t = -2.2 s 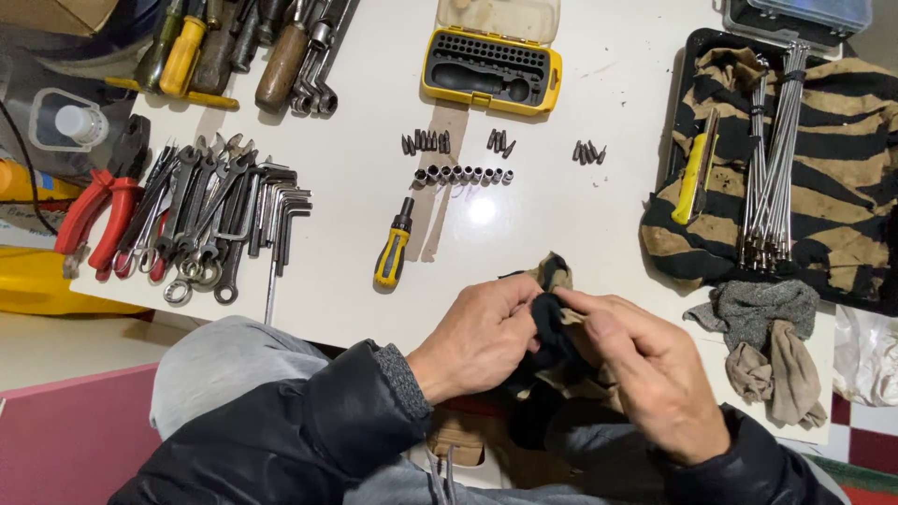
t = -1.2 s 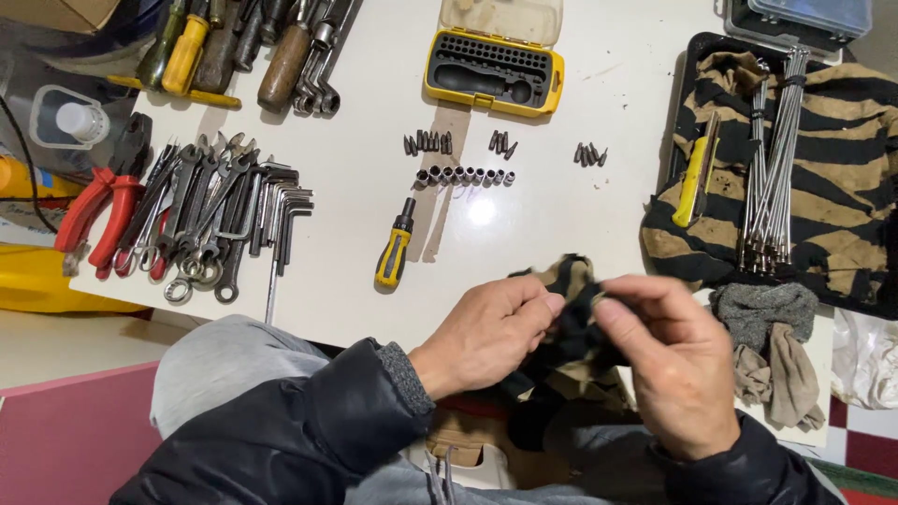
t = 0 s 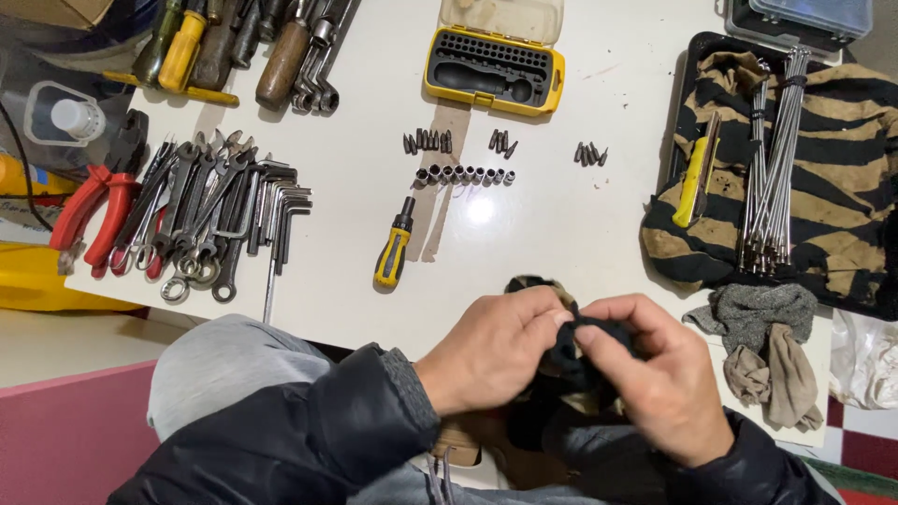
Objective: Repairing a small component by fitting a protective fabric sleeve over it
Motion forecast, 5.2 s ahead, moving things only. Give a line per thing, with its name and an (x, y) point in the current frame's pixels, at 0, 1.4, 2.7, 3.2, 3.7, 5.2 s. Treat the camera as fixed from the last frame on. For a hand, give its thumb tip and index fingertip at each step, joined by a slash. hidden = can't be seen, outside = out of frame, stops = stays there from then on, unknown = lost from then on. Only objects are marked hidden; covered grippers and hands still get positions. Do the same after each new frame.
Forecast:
black and tan striped cloth: (565, 346) (569, 354) (555, 323) (553, 317) (557, 333) (578, 317)
left hand: (563, 316)/(550, 341) (556, 313)/(540, 332) (543, 334)/(539, 332) (554, 307)/(535, 335) (557, 318)/(540, 332) (554, 302)/(542, 320)
right hand: (583, 338)/(582, 324) (588, 324)/(573, 324) (578, 329)/(573, 311) (573, 343)/(571, 320) (570, 344)/(566, 325) (619, 301)/(619, 284)

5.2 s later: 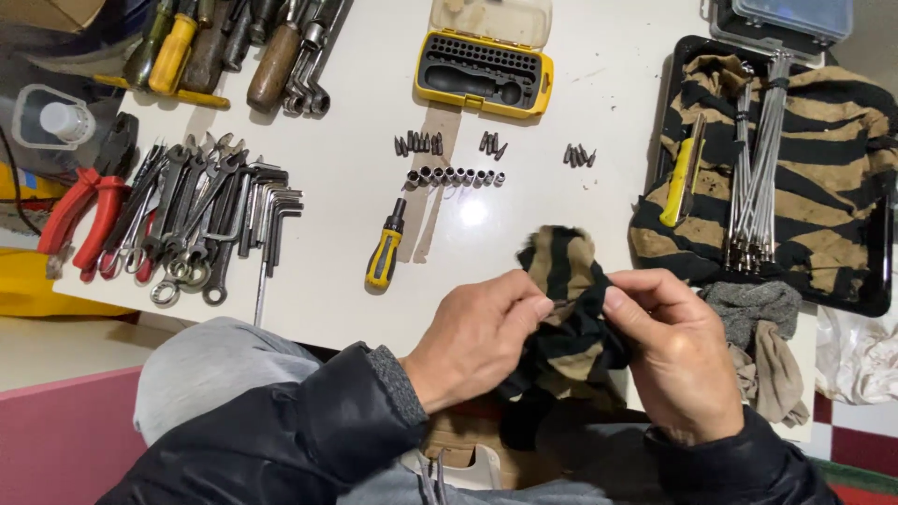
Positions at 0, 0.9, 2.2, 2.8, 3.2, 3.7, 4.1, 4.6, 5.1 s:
black and tan striped cloth: (570, 316) (553, 330) (569, 322) (550, 321) (557, 327) (552, 323) (554, 327) (553, 333) (559, 337)
left hand: (545, 301)/(534, 319) (548, 306)/(536, 328) (548, 306)/(535, 324) (542, 311)/(518, 334) (549, 311)/(529, 324) (547, 312)/(526, 328) (551, 310)/(528, 335) (551, 310)/(532, 321) (552, 324)/(548, 335)
right hand: (609, 300)/(610, 283) (569, 320)/(572, 309) (589, 306)/(592, 284) (563, 324)/(553, 293) (574, 320)/(563, 295) (571, 321)/(565, 308) (573, 320)/(572, 309) (571, 311)/(567, 310) (580, 325)/(569, 312)

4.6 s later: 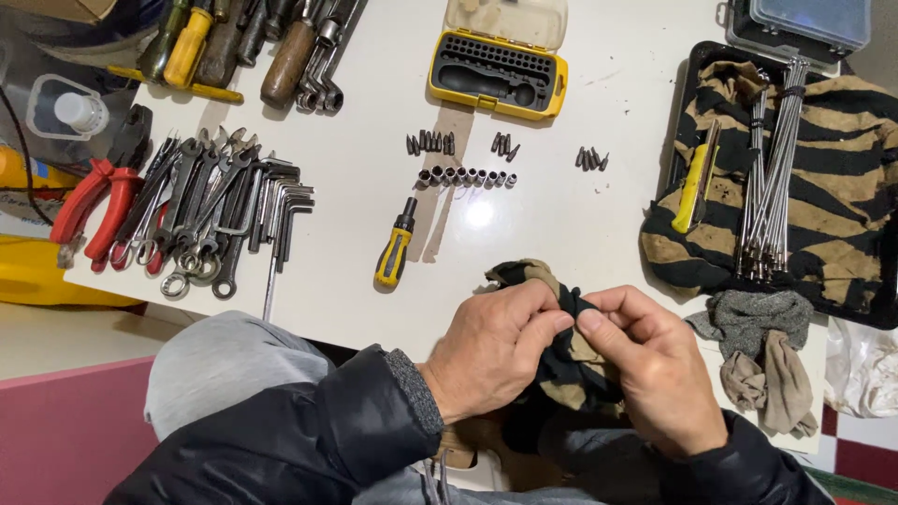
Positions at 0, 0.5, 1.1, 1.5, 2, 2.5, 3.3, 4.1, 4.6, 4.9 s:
black and tan striped cloth: (565, 339) (571, 343) (577, 351) (577, 327) (575, 342) (572, 348) (590, 321) (557, 318) (577, 319) (582, 330)
left hand: (565, 317)/(545, 327) (564, 330)/(560, 341) (572, 330)/(546, 347) (563, 315)/(547, 338) (564, 321)/(550, 335) (571, 321)/(545, 338) (556, 296)/(560, 324) (553, 313)/(556, 329) (564, 303)/(565, 334) (569, 308)/(566, 341)
right hand: (583, 318)/(579, 317) (592, 331)/(581, 318) (593, 324)/(581, 322) (605, 320)/(593, 304) (593, 319)/(594, 312) (593, 326)/(584, 313) (634, 296)/(633, 280) (576, 324)/(569, 317) (602, 316)/(595, 302) (610, 303)/(608, 293)

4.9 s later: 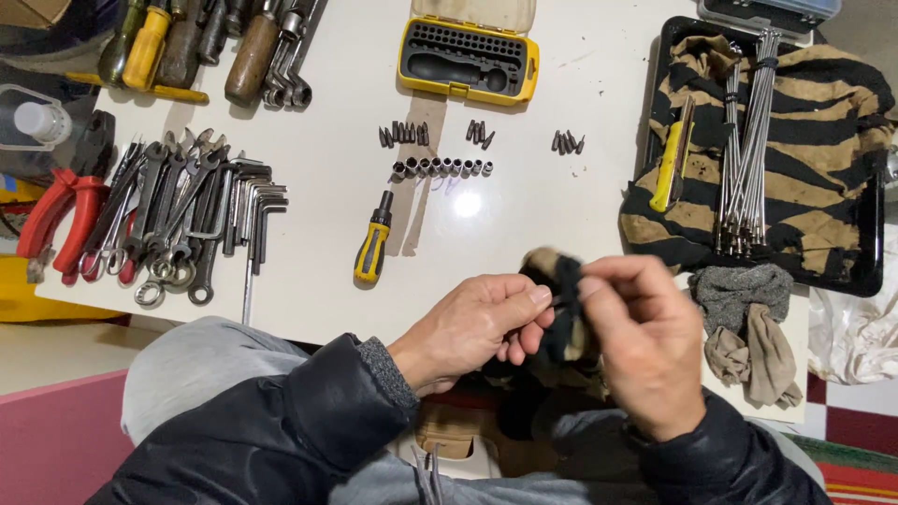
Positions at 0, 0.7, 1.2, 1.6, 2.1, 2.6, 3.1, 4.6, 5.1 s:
black and tan striped cloth: (563, 314) (556, 310) (553, 300) (556, 306) (569, 306) (563, 306) (548, 307) (564, 301) (577, 301)
left hand: (549, 293)/(547, 326) (547, 287)/(552, 322) (540, 290)/(541, 312) (545, 295)/(546, 317) (548, 296)/(550, 319) (550, 298)/(549, 321) (544, 296)/(554, 300) (558, 312)/(564, 320) (562, 309)/(571, 303)
right hand: (589, 286)/(586, 276) (574, 297)/(573, 279) (578, 299)/(572, 276) (576, 290)/(581, 270) (590, 283)/(592, 266) (581, 289)/(575, 275) (568, 296)/(561, 277) (584, 295)/(581, 282) (596, 283)/(597, 270)

